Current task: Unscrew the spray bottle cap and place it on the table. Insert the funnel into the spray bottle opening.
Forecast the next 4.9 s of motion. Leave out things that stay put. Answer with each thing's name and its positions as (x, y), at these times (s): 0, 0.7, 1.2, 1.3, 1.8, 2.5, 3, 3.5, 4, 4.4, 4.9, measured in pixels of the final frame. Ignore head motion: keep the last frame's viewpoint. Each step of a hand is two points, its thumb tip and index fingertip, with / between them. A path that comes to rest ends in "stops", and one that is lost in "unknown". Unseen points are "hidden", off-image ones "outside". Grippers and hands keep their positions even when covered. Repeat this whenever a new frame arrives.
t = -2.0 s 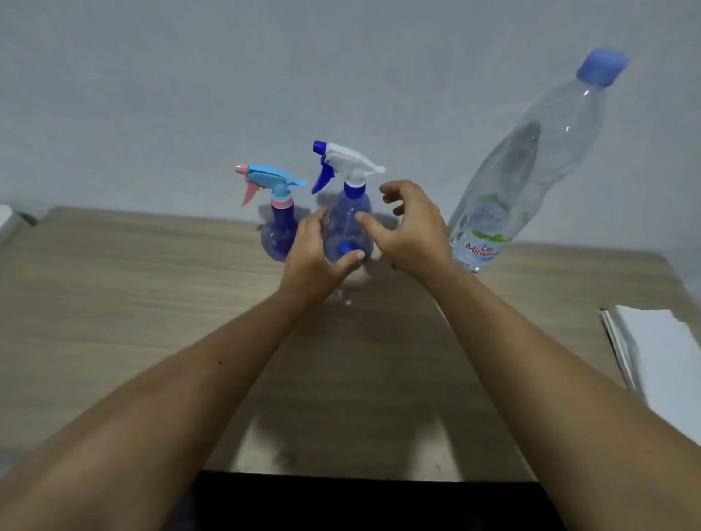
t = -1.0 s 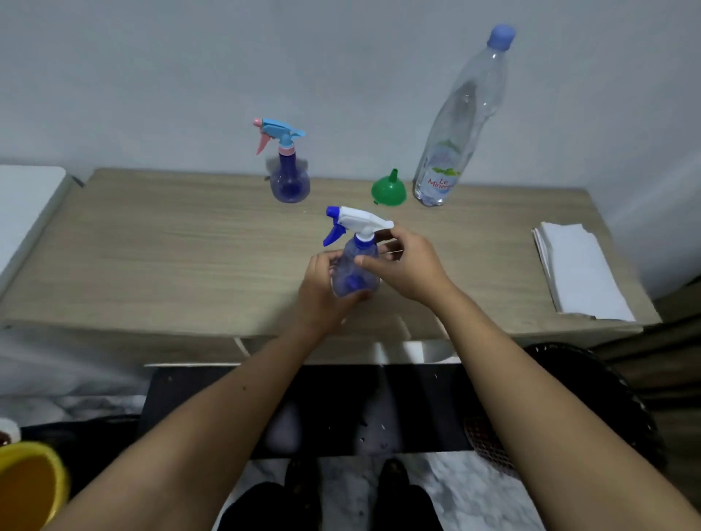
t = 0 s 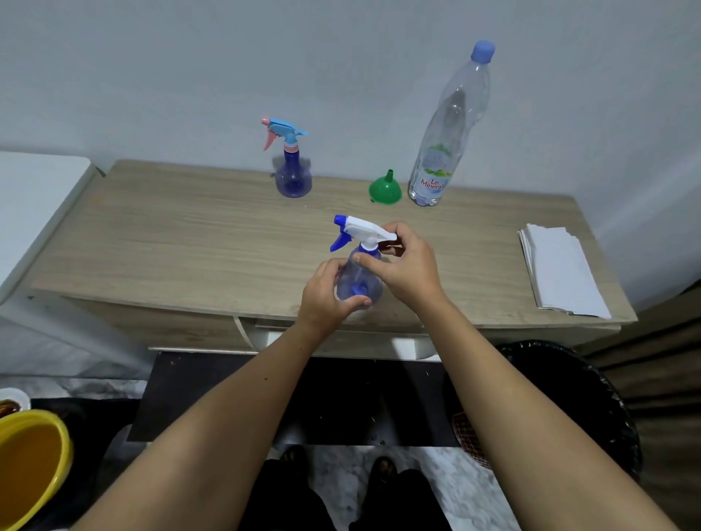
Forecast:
white and blue spray trigger cap: (363, 232) (364, 234) (367, 235) (369, 235) (366, 236) (367, 226) (447, 112) (438, 213) (409, 269) stops
left hand: (373, 296)/(350, 268) (370, 299)/(350, 268) (369, 303)/(351, 266) (371, 302)/(352, 267) (373, 302)/(352, 265) (371, 305)/(354, 268) (370, 309)/(353, 273) (366, 310)/(348, 274) (365, 307)/(347, 273) (369, 304)/(348, 268) (371, 291)/(343, 262)
right hand: (355, 258)/(374, 241) (360, 259)/(377, 246) (375, 261)/(381, 243) (365, 263)/(383, 243) (368, 265)/(375, 240) (369, 250)/(378, 223) (435, 155)/(470, 119) (436, 240)/(455, 210) (412, 283)/(421, 267) (410, 277)/(427, 260) (382, 209)/(395, 195)

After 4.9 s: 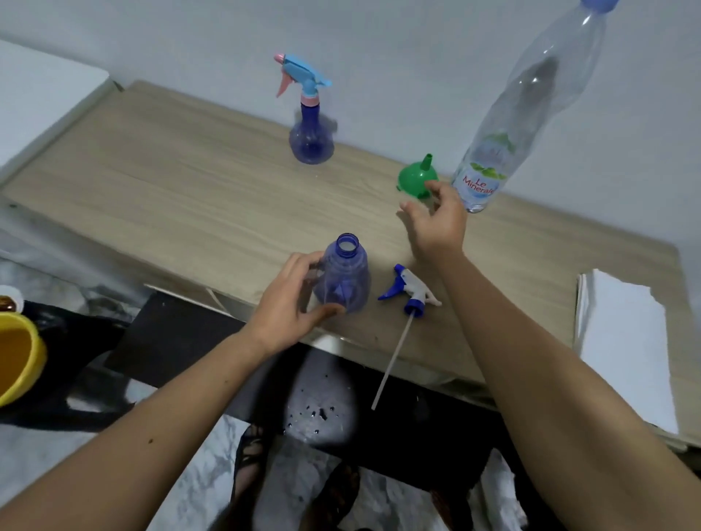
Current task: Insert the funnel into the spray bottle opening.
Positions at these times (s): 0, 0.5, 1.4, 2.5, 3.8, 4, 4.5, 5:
translucent blue spray bottle body: (343, 276) (349, 275) (345, 276) (343, 278) (334, 287) stops
green funnel: (417, 178) (415, 173) (430, 209) (382, 227) (349, 227) (350, 227) (351, 229) (344, 230)
left hand: (347, 304)/(329, 257) (342, 306)/(325, 259) (341, 310)/(329, 265) (341, 313)/(330, 262) (333, 314)/(327, 267) (335, 314)/(326, 267) (337, 313)/(326, 267) (359, 359)/(345, 329)
right hand: (402, 202)/(426, 188) (403, 181)/(432, 165) (411, 215)/(446, 193) (339, 253)/(391, 191) (310, 256)/(349, 192) (309, 257)/(355, 192) (311, 264)/(355, 186) (425, 240)/(454, 197)

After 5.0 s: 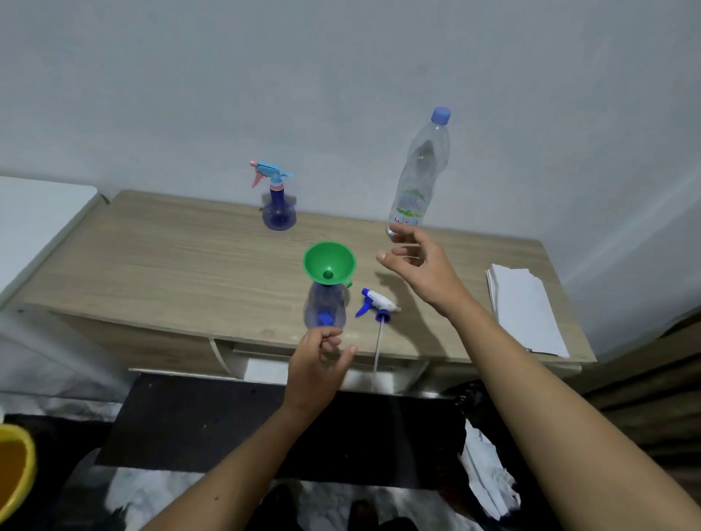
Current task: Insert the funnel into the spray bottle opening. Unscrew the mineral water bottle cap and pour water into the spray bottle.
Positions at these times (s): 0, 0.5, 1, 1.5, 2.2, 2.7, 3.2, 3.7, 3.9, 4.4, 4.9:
clear mineral water bottle: (419, 175) (419, 175) (421, 173) (436, 178) (459, 286) (449, 289) (453, 287) (449, 286) (453, 286) (453, 283) (444, 281)
light blue water bottle cap: (440, 115) (440, 115) (439, 117) (459, 115) (494, 226) (498, 230) (508, 224) (499, 223) (509, 224) (525, 215) (532, 318)
left hand: (354, 349)/(340, 332) (425, 288)/(400, 261) (429, 217)/(389, 191) (446, 214)/(410, 187) (461, 328)/(431, 283) (454, 329)/(430, 286) (455, 327)/(432, 282) (455, 326)/(431, 283) (456, 327)/(432, 283) (456, 329)/(432, 284) (450, 332)/(427, 289)
right hand: (378, 256)/(387, 231) (434, 247)/(446, 222) (419, 187)/(444, 158) (432, 183)/(459, 154) (452, 289)/(495, 253) (468, 237)/(495, 226) (479, 226)/(498, 213) (480, 228)/(484, 210) (486, 229)/(493, 210) (502, 223)/(513, 197) (505, 323)/(514, 304)

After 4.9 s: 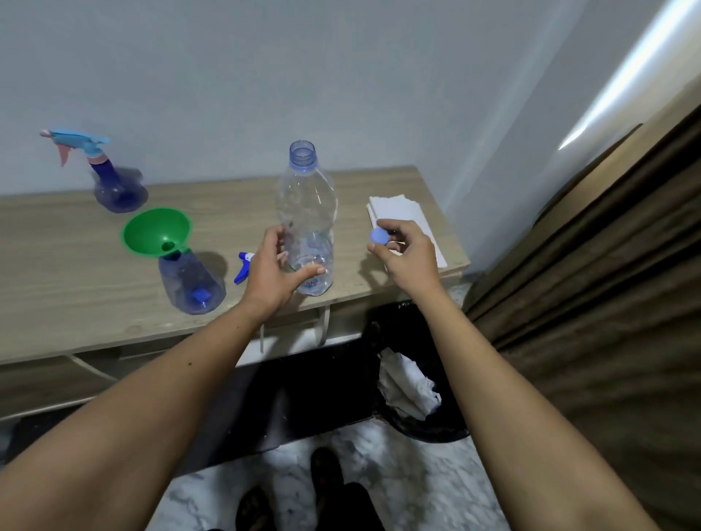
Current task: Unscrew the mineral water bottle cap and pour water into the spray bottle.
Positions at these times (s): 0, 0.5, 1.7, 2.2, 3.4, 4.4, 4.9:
clear mineral water bottle: (308, 221) (309, 216) (303, 221) (286, 222) (239, 242) (255, 217) (263, 220)
light blue water bottle cap: (380, 235) (357, 281) hidden hidden hidden (347, 281) (347, 281)
left hand: (323, 271)/(294, 234) (323, 268)/(293, 231) (269, 308)/(240, 258) (188, 288)/(144, 255) (187, 285)/(169, 259) stops
right hand: (372, 248)/(377, 227) (353, 293)/(358, 277) (287, 241)/(324, 211) (274, 242)/(310, 209) (235, 252)/(248, 195) (237, 238)/(237, 175) (241, 241)/(236, 177)

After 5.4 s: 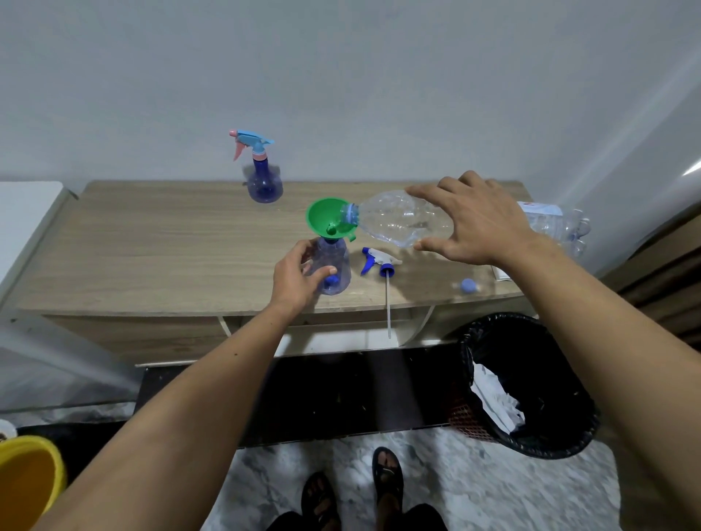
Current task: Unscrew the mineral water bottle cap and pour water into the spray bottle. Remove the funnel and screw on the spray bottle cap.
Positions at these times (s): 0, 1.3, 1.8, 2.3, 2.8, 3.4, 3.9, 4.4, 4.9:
green funnel: (331, 218) (331, 218) (331, 218) (331, 218) (331, 218) (331, 218) (333, 213) (363, 189) (351, 223)
clear mineral water bottle: (455, 222) (420, 233) (444, 207) (448, 190) (447, 192) (448, 181) stops
right hand: (413, 238)/(414, 184) (407, 255)/(417, 200) (427, 223)/(465, 187) (432, 203)/(467, 170) (434, 216)/(469, 183) (347, 240)/(355, 221) (343, 233)/(347, 229) (379, 202)/(381, 201) (363, 238)/(364, 236)

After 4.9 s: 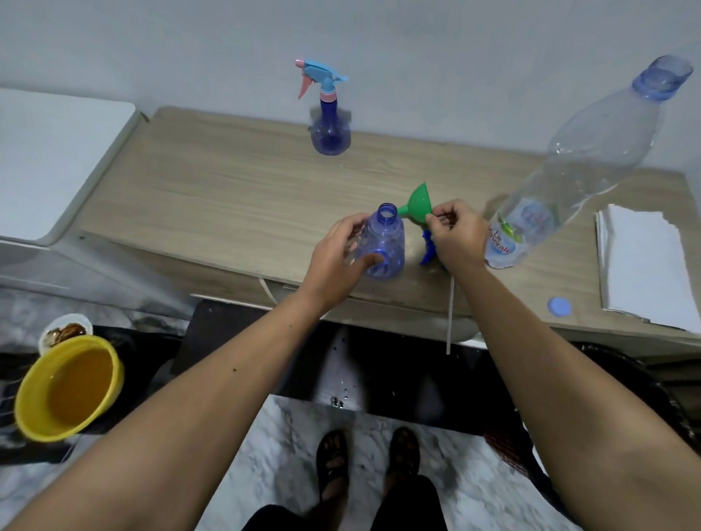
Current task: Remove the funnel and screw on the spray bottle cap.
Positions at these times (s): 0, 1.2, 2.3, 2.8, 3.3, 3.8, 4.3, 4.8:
white and blue spray trigger cap: (429, 247) (446, 253) (465, 64) (408, 56) (381, 183) (380, 185) (380, 182) (372, 192)
right hand: (432, 219)/(434, 217) (451, 260)/(466, 260) (470, 140)/(477, 117) (421, 137)/(425, 108) (403, 222)/(398, 200) (398, 225)/(393, 202) (390, 222)/(388, 197) (380, 220)/(389, 211)

